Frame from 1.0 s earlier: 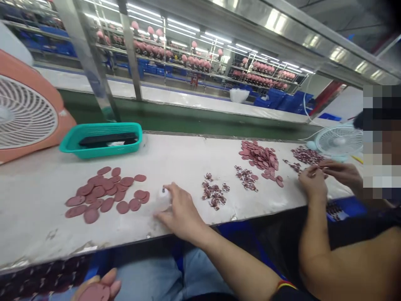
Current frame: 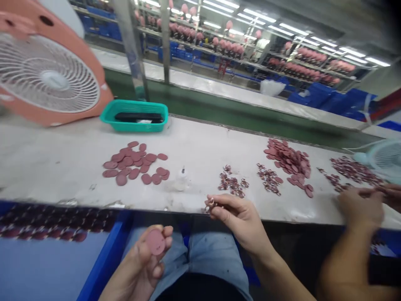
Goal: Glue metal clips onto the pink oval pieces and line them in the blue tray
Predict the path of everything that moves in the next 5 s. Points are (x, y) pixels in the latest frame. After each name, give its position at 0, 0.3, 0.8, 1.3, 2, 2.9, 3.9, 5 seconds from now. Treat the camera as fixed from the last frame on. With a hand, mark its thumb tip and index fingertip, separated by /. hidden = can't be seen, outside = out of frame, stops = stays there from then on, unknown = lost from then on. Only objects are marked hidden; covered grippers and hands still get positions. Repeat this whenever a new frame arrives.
pink oval piece: (155, 242) (154, 254) (150, 254) (147, 258) (144, 258) (128, 257) (91, 250) (84, 250)
small metal clip: (210, 204) (162, 242) (151, 254) (147, 264) (145, 263) (132, 259) (77, 269) (76, 252)
left hand: (155, 239)/(160, 229) (150, 250)/(162, 241) (146, 250)/(156, 250) (149, 258)/(153, 252) (149, 257)/(151, 251) (122, 257)/(134, 254) (91, 263)/(96, 266) (86, 248)/(81, 250)
right hand: (212, 209)/(205, 201) (164, 250)/(159, 242) (159, 258)/(145, 256) (152, 265)/(141, 267) (151, 264)/(142, 268) (138, 268)/(127, 245) (98, 265)/(87, 259) (159, 239)/(149, 239)

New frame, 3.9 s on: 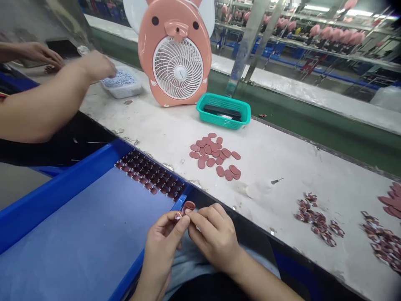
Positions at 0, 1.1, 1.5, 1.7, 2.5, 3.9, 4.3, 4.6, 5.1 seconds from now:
clear plastic glue bottle: (260, 188) (260, 188) (260, 188) (260, 188) (256, 219) (289, 262) (292, 263) (298, 264) (301, 266)
pink oval piece: (188, 207) (156, 196) (157, 194) (159, 195) (165, 195) stops
small metal clip: (180, 216) (152, 195) (153, 194) (155, 194) (163, 193) stops
pink oval piece: (220, 171) (220, 171) (220, 171) (220, 171) (221, 214) (218, 222) (219, 223) stops
left hand: (188, 217)/(184, 219) (158, 196)/(154, 196) (159, 193)/(154, 195) (176, 188)/(174, 184) (221, 209)/(221, 211) (220, 219)/(218, 212) (223, 219)/(220, 213) (217, 221)/(218, 212) (223, 222)/(220, 215)
right hand: (190, 221)/(187, 213) (231, 229)/(226, 225) (248, 222)/(248, 214) (254, 199)/(280, 183) (238, 219)/(242, 213) (288, 277)/(274, 238) (293, 273)/(275, 239) (297, 277)/(283, 239) (301, 277)/(285, 239)

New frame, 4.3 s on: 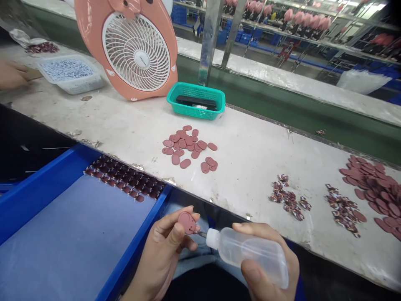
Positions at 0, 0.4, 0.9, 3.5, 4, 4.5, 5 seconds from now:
clear plastic glue bottle: (250, 254) (255, 254) (257, 256) (244, 158) stops
pink oval piece: (186, 222) (186, 223) (186, 225) (197, 225) (197, 250) (200, 245) (200, 251)
small metal clip: hidden hidden hidden (286, 152) (209, 244) (208, 249) (207, 268)
left hand: (185, 219)/(190, 211) (182, 221)/(188, 210) (185, 223)/(189, 213) (195, 216)/(198, 210) (197, 238)/(202, 251) (199, 237)/(204, 243) (201, 243)/(209, 244)
right hand: (249, 265)/(238, 230) (252, 269)/(245, 229) (256, 268)/(246, 230) (290, 154)/(287, 147) (211, 248)/(205, 246) (215, 252)/(208, 251) (214, 267)/(206, 265)

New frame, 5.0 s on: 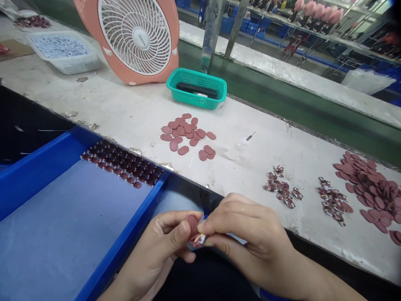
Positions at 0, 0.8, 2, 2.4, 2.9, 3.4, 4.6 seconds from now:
pink oval piece: (192, 226) (188, 224) (183, 224) (184, 225) (186, 221) (174, 204) (140, 189)
small metal clip: (198, 239) (193, 237) (189, 230) (189, 229) (190, 227) (180, 210) (136, 187)
left hand: (194, 218)/(201, 222) (197, 217)/(203, 224) (187, 212)/(196, 217) (185, 213)/(191, 220) (192, 218)/(195, 216) (163, 193)/(185, 191) (141, 188)/(138, 191)
right hand: (205, 239)/(198, 236) (205, 238)/(196, 236) (201, 240)/(195, 207) (199, 232)/(192, 217) (196, 229)/(191, 225) (188, 212)/(183, 205) (187, 216)/(180, 215)

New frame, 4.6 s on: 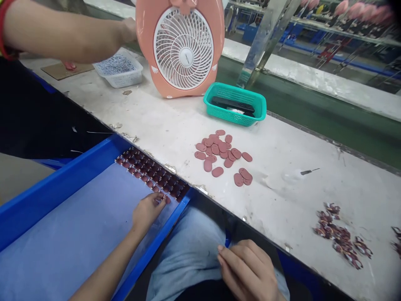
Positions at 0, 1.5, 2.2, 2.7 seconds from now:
clear plastic glue bottle: (290, 176) (287, 202) (250, 228) outside
pink oval piece: (166, 200) hidden (196, 216) (196, 216)
small metal clip: (162, 197) hidden (194, 214) (194, 214)
pink oval piece: (217, 171) (220, 202) (234, 243) (236, 253)
left hand: (166, 198)/(162, 200) (214, 207)/(217, 201) (240, 253)/(233, 232) (245, 264)/(236, 231)
right hand: (225, 253)/(220, 252) (286, 205)/(278, 196) (262, 241)/(257, 216) outside/(330, 289)

